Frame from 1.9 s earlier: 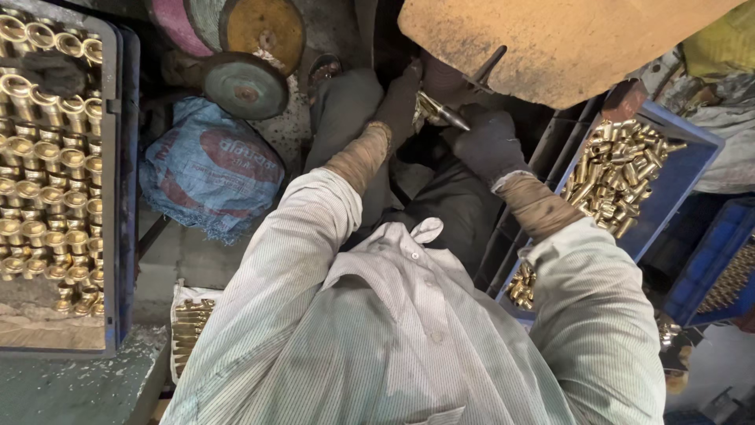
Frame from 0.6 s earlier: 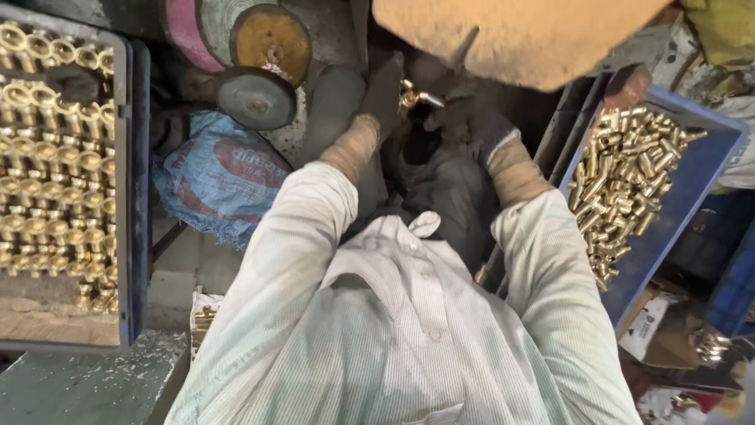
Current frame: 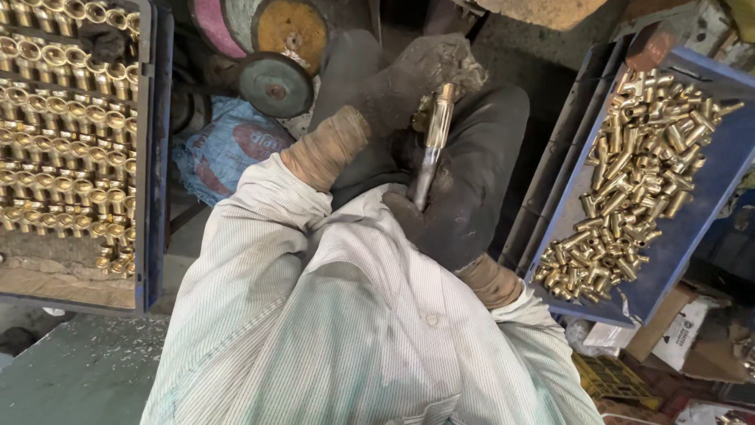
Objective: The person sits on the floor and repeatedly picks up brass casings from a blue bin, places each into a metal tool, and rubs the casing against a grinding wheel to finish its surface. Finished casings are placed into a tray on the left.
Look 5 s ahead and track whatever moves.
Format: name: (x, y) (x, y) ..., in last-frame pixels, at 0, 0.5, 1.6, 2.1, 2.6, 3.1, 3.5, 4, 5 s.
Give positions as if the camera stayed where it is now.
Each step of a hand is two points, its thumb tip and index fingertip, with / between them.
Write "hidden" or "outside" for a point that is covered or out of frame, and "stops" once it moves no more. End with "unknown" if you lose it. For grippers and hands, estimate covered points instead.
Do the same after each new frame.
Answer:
brass T-shaped casing: (440, 116) (424, 74) (421, 67) (419, 73) (414, 66) (411, 70) (407, 68) (407, 78) (399, 75)
steel holding rod: (425, 177) (440, 121) (445, 72) (444, 79) (451, 83) (441, 79) (430, 79) (430, 86) (428, 110)
left hand: (468, 72)/(468, 69) (430, 30)/(435, 48) (408, 36)/(416, 39) (404, 43)/(414, 52) (394, 41)/(397, 33) (392, 58)/(394, 37) (386, 61)/(387, 55) (392, 64)/(392, 53) (385, 37)/(398, 24)
right hand: (388, 190)/(411, 157) (423, 130)/(442, 97) (474, 79)/(457, 69) (478, 92)/(468, 87) (444, 91)/(445, 77) (445, 79)/(449, 74) (445, 77)/(444, 78) (455, 79)/(450, 79) (437, 134)/(436, 108)

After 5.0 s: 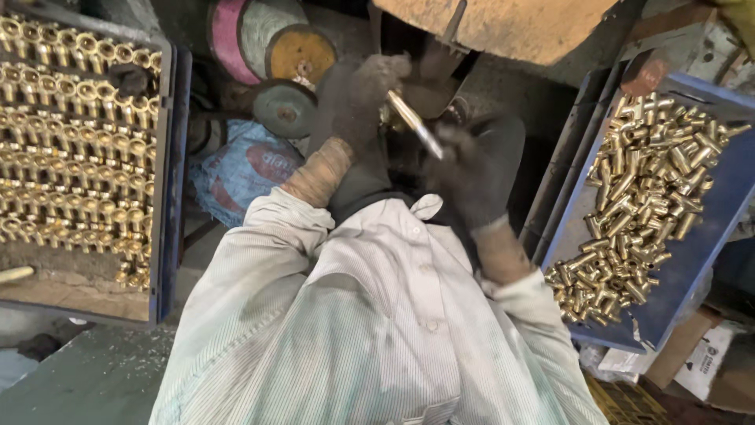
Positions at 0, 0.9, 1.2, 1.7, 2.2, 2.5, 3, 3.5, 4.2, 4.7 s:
brass T-shaped casing: (401, 109) (435, 166) (416, 161) (388, 144) (403, 155) (400, 153) (405, 151) (384, 157) (423, 124) (427, 106)
steel holding rod: (429, 142) (423, 214) (428, 195) (399, 188) (411, 197) (415, 193) (418, 191) (402, 199) (468, 148) (459, 110)
reddish-brown polishing compound block: (643, 73) (643, 73) (643, 73) (664, 66) (471, 126) (429, 121) (434, 113) (648, 93) (650, 84) (650, 84)
left hand: (388, 74)/(399, 61) (461, 142)/(464, 137) (410, 146)/(432, 130) (397, 126)/(405, 102) (406, 127)/(425, 118) (405, 121)/(422, 114) (411, 122)/(423, 117) (390, 121)/(405, 109) (402, 99)/(412, 85) (413, 81)/(414, 59)
right hand: (439, 164)/(437, 139) (399, 245)/(408, 202) (439, 214)/(438, 185) (639, 68)/(709, 63) (472, 132)/(488, 105) (426, 123)/(429, 100) (433, 117)/(440, 86) (612, 91)/(673, 79) (504, 154)/(512, 136) (471, 117)/(475, 104)

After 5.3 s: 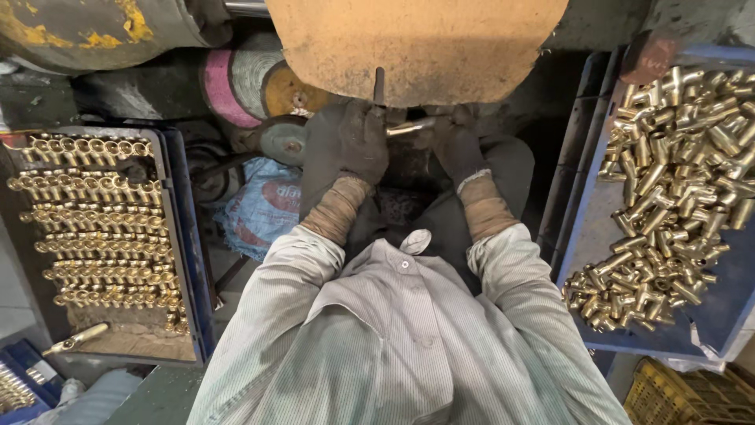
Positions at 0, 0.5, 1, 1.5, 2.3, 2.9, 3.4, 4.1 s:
brass T-shaped casing: (401, 128) (392, 129) (392, 131) (389, 131) (392, 131) (393, 129) (389, 129) (413, 110)
steel holding rod: (428, 122) (415, 125) (412, 121) (410, 123) (413, 121) (411, 120) (425, 123) (425, 121)
left hand: (375, 113)/(374, 104) (368, 115)/(354, 105) (370, 118)/(356, 91) (370, 126)/(363, 108) (371, 105)/(368, 95) (371, 109)/(361, 93) (369, 110)/(370, 95) (407, 84)/(407, 64)
right hand: (431, 122)/(430, 118) (414, 134)/(419, 131) (422, 120)/(416, 120) (417, 125)/(408, 127) (420, 127)/(421, 118) (416, 142)/(417, 127) (439, 131)/(440, 110) (431, 137)/(441, 111)

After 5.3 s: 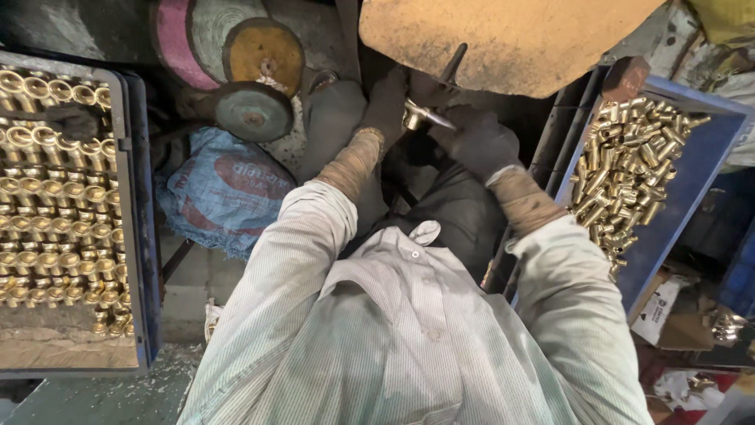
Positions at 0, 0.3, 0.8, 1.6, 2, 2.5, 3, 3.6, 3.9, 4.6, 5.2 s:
brass T-shaped casing: (414, 113) (414, 119) (411, 113) (445, 200) (441, 183) (425, 151) (402, 114) (395, 121) (393, 122) (389, 118) (406, 122)
steel holding rod: (441, 122) (439, 124) (434, 124) (427, 257) (426, 249) (455, 210) (436, 115) (417, 116) (413, 119) (408, 112) (437, 149)
left hand: (409, 94)/(402, 73) (404, 95)/(402, 78) (395, 81)/(397, 81) (461, 165)/(484, 154) (464, 125)/(475, 122) (405, 88)/(421, 78) (385, 93)/(374, 72) (379, 98)/(375, 91) (381, 99)/(378, 95) (371, 103)/(368, 88) (391, 69)/(409, 74)
right hand: (435, 135)/(447, 125) (437, 136)/(443, 123) (461, 164)/(443, 135) (390, 284)/(430, 242) (399, 268)/(430, 241) (465, 222)/(467, 206) (450, 116)/(448, 101) (433, 106)/(427, 108) (429, 108)/(423, 116) (408, 120)/(406, 112) (441, 169)/(456, 124)

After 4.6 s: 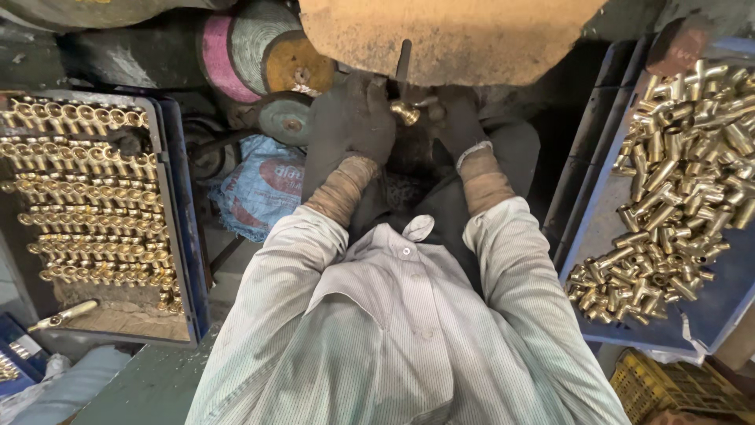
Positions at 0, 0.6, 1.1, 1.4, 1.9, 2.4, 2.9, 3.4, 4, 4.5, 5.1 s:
brass T-shaped casing: (405, 111) (413, 115) (426, 107) (412, 98) (416, 176) (432, 202) (434, 201) (428, 185) (412, 99) (421, 101) (370, 167)
steel holding rod: (427, 103) (440, 141) (449, 121) (427, 106) (413, 243) (422, 254) (422, 257) (421, 249) (438, 109) (450, 104) (401, 184)
left hand: (382, 98)/(379, 83) (398, 61)/(421, 64) (418, 89)/(418, 70) (401, 53)/(411, 72) (437, 153)/(441, 141) (464, 167)/(453, 168) (465, 167)/(463, 161) (454, 143)/(452, 145) (394, 72)/(398, 58) (422, 102)/(410, 69) (355, 151)/(363, 136)
right hand: (427, 111)/(425, 103) (446, 162)/(457, 114) (455, 130)/(467, 124) (449, 102)/(449, 95) (398, 263)/(423, 230) (398, 276)/(437, 248) (394, 281)/(427, 244) (404, 269)/(425, 234) (456, 109)/(449, 114) (472, 90)/(461, 108) (412, 201)/(405, 176)

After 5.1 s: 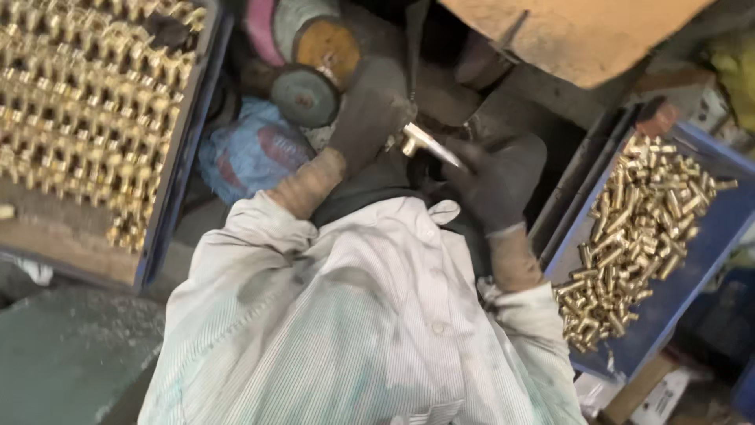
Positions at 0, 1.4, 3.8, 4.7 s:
steel holding rod: (445, 155) (371, 186) hidden (606, 258)
left hand: (398, 124)/(408, 114) (100, 214)/(95, 209) (576, 269)/(605, 266) (377, 147)/(384, 142)
right hand: (450, 172)/(450, 149) (385, 194)/(381, 199) (453, 226)/(457, 212) (582, 237)/(594, 238)

